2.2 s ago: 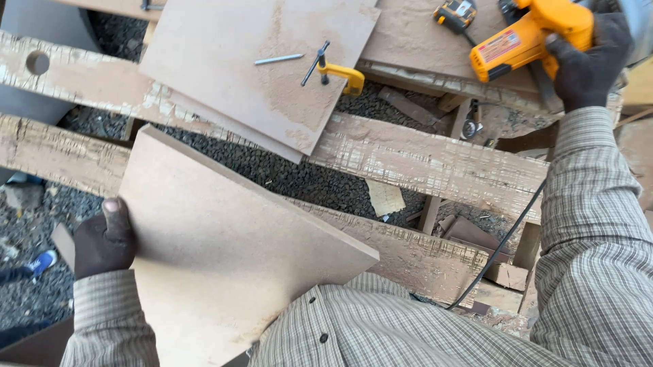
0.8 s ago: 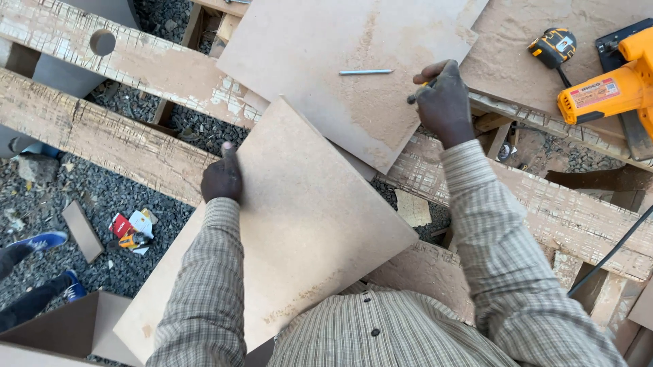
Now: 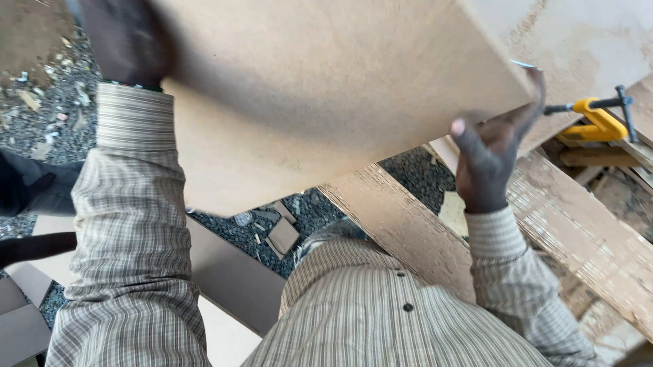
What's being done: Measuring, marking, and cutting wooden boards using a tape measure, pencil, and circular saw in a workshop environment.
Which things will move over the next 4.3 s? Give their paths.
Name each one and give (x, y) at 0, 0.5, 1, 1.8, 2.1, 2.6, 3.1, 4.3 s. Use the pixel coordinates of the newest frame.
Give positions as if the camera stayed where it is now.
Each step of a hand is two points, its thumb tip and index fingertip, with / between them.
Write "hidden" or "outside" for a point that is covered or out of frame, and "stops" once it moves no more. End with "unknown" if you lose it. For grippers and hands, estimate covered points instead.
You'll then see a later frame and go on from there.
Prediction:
long rectangular MDF board: (316, 92) (203, 70) (206, 83) (247, 110) stops
yellow C-clamp: (597, 119) (597, 119) (597, 119) (597, 119) (605, 120) (621, 121) (627, 125) outside
left hand: (173, 16)/(201, 80) (71, 15)/(132, 23) (207, 96)/(193, 79) (453, 159)/(445, 151) (486, 132)/(456, 82) (566, 123)/(633, 95) (607, 67)/(609, 58) (471, 91)/(473, 96)
right hand: (448, 126)/(498, 96) (282, 154)/(264, 145) (396, 117)/(420, 73) (614, 80)/outside (610, 111)/(583, 116) (593, 138)/(611, 120) (577, 129)/(577, 139) outside

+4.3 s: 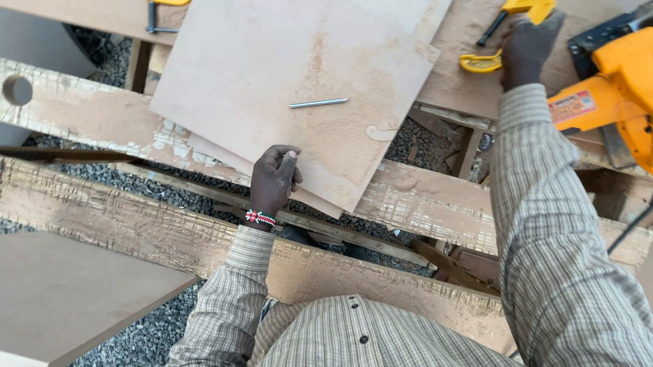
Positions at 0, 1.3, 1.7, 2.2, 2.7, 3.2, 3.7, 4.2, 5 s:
dusty square MDF board: (291, 87) (291, 87) (291, 87) (297, 79) (356, 84) outside outside outside outside
long pale MDF board: (225, 157) (225, 157) (225, 157) (225, 157) (256, 155) (327, 56) (330, 58) (329, 60) (341, 90)
silver pencil: (318, 103) (511, 93) (529, 83) stops
left hand: (294, 154)/(301, 154) (299, 190)/(305, 207) (318, 201)/(319, 209) (313, 199)/(322, 210) (322, 195)/(318, 208) (325, 194)/(323, 209) (324, 196)/(331, 202) (322, 196)/(332, 204) (334, 238)/(338, 248)
right hand: (525, 26)/(544, 17) (496, 103)/(507, 92) (478, 88)/(522, 70) (375, 119)/(378, 117) (435, 110)/(431, 95) outside outside outside (383, 181)/(377, 175)

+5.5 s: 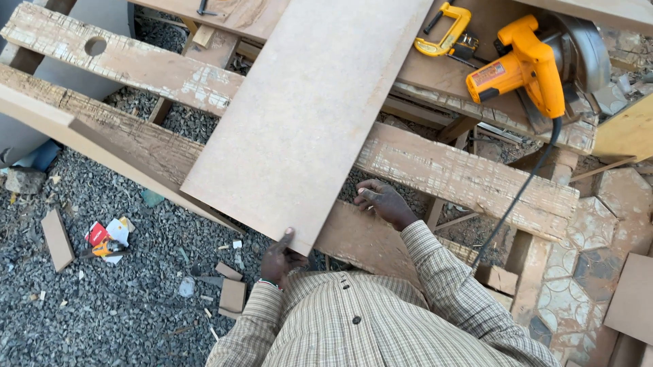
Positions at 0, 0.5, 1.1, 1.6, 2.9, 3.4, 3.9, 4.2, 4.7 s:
left hand: (291, 229)/(292, 239) (275, 250)/(277, 257) (288, 243)/(262, 213) (307, 203)/(275, 183) stops
right hand: (360, 192)/(356, 190) (362, 213)/(356, 211) (356, 203)/(354, 206) (309, 204)/(308, 170) (308, 202)/(309, 166) (307, 202)/(309, 166) (307, 202)/(309, 166) (307, 203)/(308, 165) (307, 202)/(319, 156)

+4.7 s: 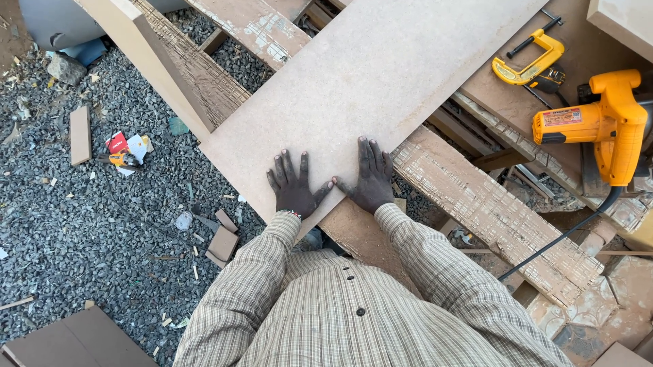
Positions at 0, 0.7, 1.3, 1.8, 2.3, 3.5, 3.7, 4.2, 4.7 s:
silver pencil: (538, 97) (538, 97) hidden hidden (456, 97) (377, 114) stops
left hand: (332, 183)/(305, 151) (343, 150)/(313, 123) (345, 137)/(318, 113) stops
right hand: (331, 181)/(359, 140) (420, 129)/(442, 108) (531, 101)/(544, 97) (533, 102)/(543, 97) (458, 108)/(461, 102) (366, 120)/(364, 116) (368, 122)/(367, 119) stops

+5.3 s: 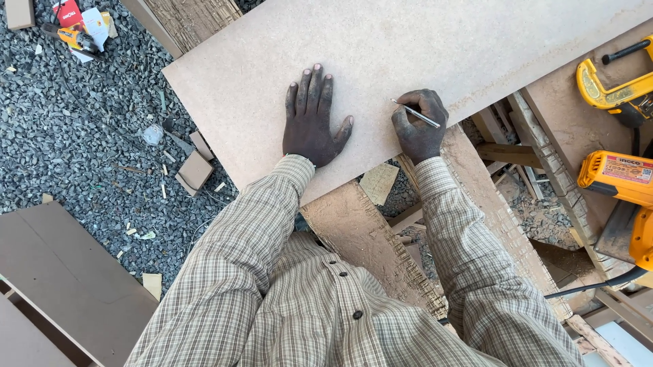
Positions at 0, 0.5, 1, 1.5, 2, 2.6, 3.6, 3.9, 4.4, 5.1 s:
silver pencil: (416, 113) (414, 113) (415, 107) (419, 108) (417, 107) (418, 107) (423, 110) (418, 104) (401, 131) (373, 137)
right hand: (401, 109)/(400, 101) (398, 109)/(397, 101) (400, 100)/(400, 93) (405, 100)/(403, 94) (406, 100)/(404, 94) (405, 101)/(404, 94) (411, 86)/(405, 81) (416, 86)/(408, 76) (395, 116)/(397, 97) (351, 137)/(376, 112)

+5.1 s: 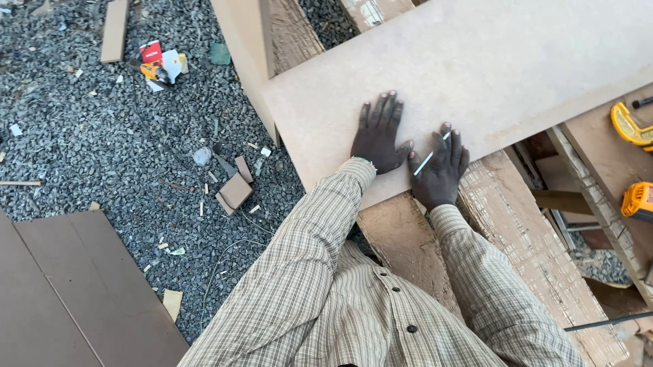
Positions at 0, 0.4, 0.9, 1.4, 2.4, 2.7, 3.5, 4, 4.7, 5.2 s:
long rectangular MDF board: (247, 51) (247, 51) outside outside (298, 11) (284, 51) (348, 107) (336, 93) (339, 106) (359, 96)
silver pencil: (431, 155) (432, 153) (370, 99) (293, 28) (394, 140) (413, 227) (419, 241) (424, 251) (392, 214) (418, 182)
left hand: (412, 145)/(401, 100) (382, 162)/(361, 120) (282, 102)/(284, 109) (261, 98)/(292, 108) (161, 58)/(170, 54) (206, 79)/(202, 61) (284, 128)/(282, 130) (280, 130)/(276, 152) (351, 157)/(358, 110) (375, 126)/(370, 81)
right hand: (410, 153)/(434, 133) (401, 156)/(440, 132) (358, 72)/(352, 74) (263, 13)/outside (357, 116)/(382, 93) (387, 190)/(401, 172) (406, 289)/(392, 284) (419, 234)/(410, 219) (347, 222)/(383, 201) (383, 191)/(422, 163)

